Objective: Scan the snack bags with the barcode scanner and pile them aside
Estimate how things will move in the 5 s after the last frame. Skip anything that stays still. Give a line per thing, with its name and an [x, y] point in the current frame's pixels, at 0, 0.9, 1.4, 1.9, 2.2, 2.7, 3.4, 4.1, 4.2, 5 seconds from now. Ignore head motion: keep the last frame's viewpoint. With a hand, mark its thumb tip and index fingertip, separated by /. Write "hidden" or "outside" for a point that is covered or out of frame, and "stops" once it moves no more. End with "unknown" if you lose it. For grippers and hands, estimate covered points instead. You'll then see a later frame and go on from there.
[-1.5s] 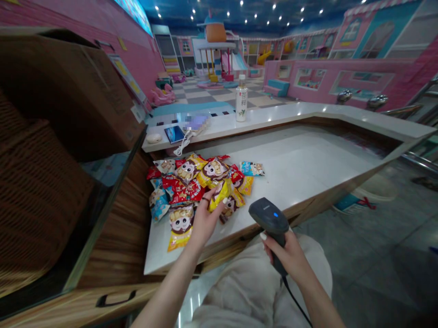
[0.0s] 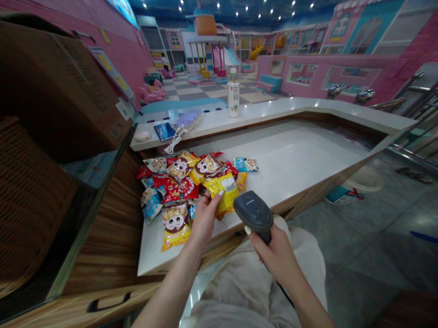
dark gray barcode scanner: [256, 218] [289, 223] [285, 221] [288, 221] [285, 221] [281, 219] [281, 219] [293, 220] [294, 219] [285, 226]
yellow snack bag: [223, 193] [280, 169] stops
blue snack bag: [246, 165] [246, 165] [252, 163] [258, 162] [254, 181] [252, 186] [252, 186] [270, 156] stops
left hand: [222, 192]/[220, 186] [276, 166]/[268, 161] [250, 171]/[250, 159] [257, 160]/[254, 158] [246, 175]/[251, 177] [252, 188]/[249, 185] [252, 188]/[248, 186] [270, 164]/[267, 153] [271, 164]/[270, 152] [235, 182]/[232, 163]
right hand: [249, 232]/[248, 231] [279, 235]/[280, 239] [278, 232]/[278, 236] [279, 233]/[277, 231] [277, 234]/[276, 235] [274, 231]/[272, 230] [274, 232]/[272, 230] [285, 231]/[284, 233] [286, 230]/[285, 233] [274, 236]/[277, 243]

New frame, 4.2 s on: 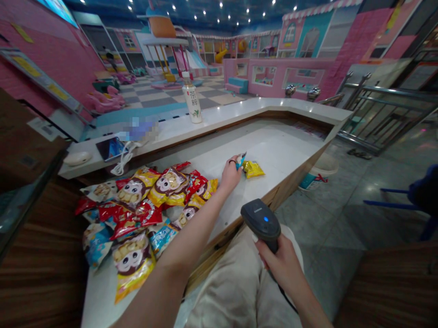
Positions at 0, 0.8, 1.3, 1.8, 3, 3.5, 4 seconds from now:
dark gray barcode scanner: [264, 226] [256, 235] [250, 245] [251, 244] [244, 237] [255, 234] [263, 228]
yellow snack bag: [168, 185] [168, 185] [171, 182] [178, 187] [209, 205] [218, 190] [239, 166]
left hand: [240, 168]/[238, 157] [202, 197]/[195, 177] [172, 193]/[167, 177] [181, 193]/[179, 181] [208, 208]/[209, 201] [215, 190]/[217, 187] [246, 176]/[241, 162]
right hand: [257, 240]/[257, 243] [245, 250]/[250, 255] [240, 263]/[244, 267] [242, 263]/[246, 266] [237, 256]/[237, 254] [247, 250]/[248, 252] [254, 242]/[257, 245]

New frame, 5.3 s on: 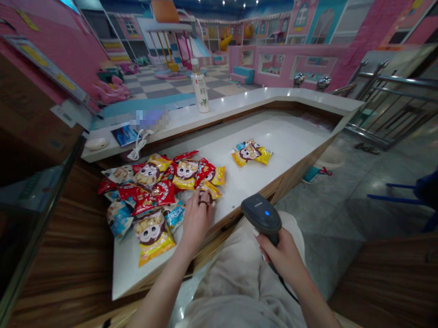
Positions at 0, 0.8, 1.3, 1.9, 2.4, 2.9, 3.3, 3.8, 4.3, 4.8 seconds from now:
dark gray barcode scanner: [264, 220] [249, 225] [239, 227] [242, 225] [239, 227] [239, 226] [240, 225] [247, 225] [267, 219] [268, 215]
yellow snack bag: [207, 193] [216, 192] [218, 193] [217, 191] [216, 190] [218, 191] [218, 191] [221, 191] [246, 155] [247, 150]
left hand: [211, 204]/[209, 191] [206, 192]/[213, 186] [208, 194]/[219, 188] [220, 196]/[218, 191] [211, 192]/[219, 189] [212, 194]/[220, 189] [211, 194]/[220, 188] [217, 192]/[219, 187] [249, 166]/[249, 153] [255, 158]/[252, 145]
right hand: [256, 235]/[259, 239] [244, 239]/[243, 237] [236, 244]/[232, 235] [238, 241]/[235, 234] [235, 243]/[232, 236] [236, 242]/[232, 233] [236, 241]/[233, 235] [243, 239]/[241, 236] [260, 232]/[262, 238] [261, 228]/[264, 235]

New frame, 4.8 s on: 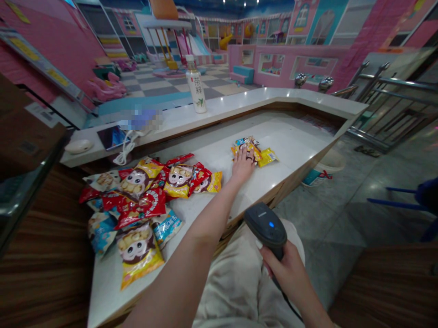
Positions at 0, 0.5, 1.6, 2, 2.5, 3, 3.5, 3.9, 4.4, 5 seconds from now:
dark gray barcode scanner: [268, 231] [265, 237] [257, 242] [250, 237] [249, 235] [250, 235] [264, 235] [270, 235] [261, 237] [259, 240]
yellow snack bag: [246, 155] [247, 164] stops
yellow snack bag: [179, 180] [179, 180] [210, 199] [213, 205] [215, 206] [214, 206] [236, 153] [240, 149] [233, 156] [233, 156]
left hand: [254, 163]/[252, 149] [205, 179]/[195, 163] [201, 197]/[206, 192] [211, 203]/[214, 198] [210, 205]/[216, 196] [210, 203]/[215, 197] [241, 158]/[238, 147] [252, 154]/[249, 141] [210, 177]/[201, 161] [200, 177]/[194, 166]
right hand: [261, 247]/[264, 255] [255, 253]/[260, 260] [250, 260]/[253, 266] [244, 254]/[243, 251] [242, 252]/[241, 247] [245, 253]/[244, 250] [255, 250]/[259, 256] [262, 249]/[264, 256] [253, 254]/[256, 262] [252, 258]/[255, 265]

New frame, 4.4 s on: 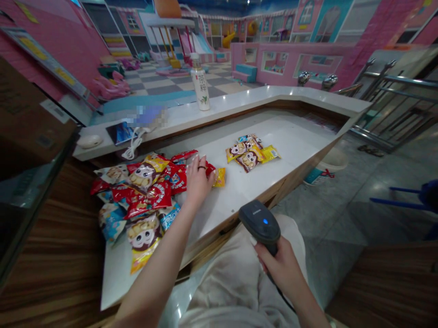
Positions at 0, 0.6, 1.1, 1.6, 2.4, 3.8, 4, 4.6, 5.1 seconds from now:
dark gray barcode scanner: [263, 228] [261, 231] [257, 230] [256, 229] [255, 226] [264, 224] [260, 226] [261, 229] [250, 231]
red snack bag: [206, 170] [202, 170] [213, 197] [217, 199] [218, 200] [242, 150] stops
yellow snack bag: [218, 178] [218, 178] [218, 178] [218, 178] [218, 178] [218, 178] [215, 175] [211, 174] [216, 192]
left hand: [213, 172]/[205, 157] [204, 171]/[198, 161] [206, 192]/[214, 190] [209, 193]/[218, 191] [209, 194]/[219, 192] [234, 174]/[233, 156] [221, 188]/[217, 167] [210, 179]/[212, 170] [205, 188]/[215, 181]

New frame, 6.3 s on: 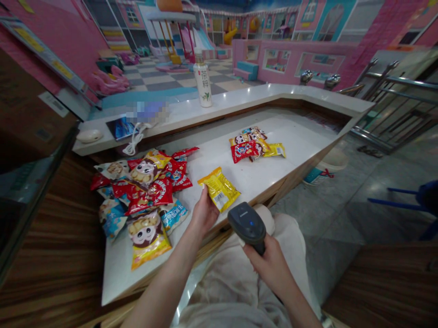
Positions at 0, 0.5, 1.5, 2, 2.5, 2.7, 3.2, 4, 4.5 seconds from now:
dark gray barcode scanner: [250, 229] [264, 226] [260, 229] [256, 230] [257, 229] [253, 230] [240, 230] [243, 230] [265, 225]
yellow snack bag: [220, 190] [244, 155] [245, 159] stops
yellow snack bag: [148, 169] [148, 169] [148, 169] [151, 165] [207, 184] [215, 190] [217, 190] [217, 191] [241, 156]
left hand: [208, 184]/[219, 180] [248, 166]/[242, 150] [189, 176]/[172, 155] [165, 169]/[147, 156] [199, 180]/[210, 176] [203, 185]/[216, 179] [206, 187]/[222, 183] [208, 187]/[222, 182] [246, 160]/[238, 150]
right hand: [245, 245]/[243, 238] [257, 241]/[258, 246] [248, 245]/[254, 252] [246, 245]/[250, 252] [246, 246]/[249, 250] [244, 247]/[247, 251] [235, 247]/[233, 241] [238, 247]/[236, 242] [256, 240]/[260, 246]

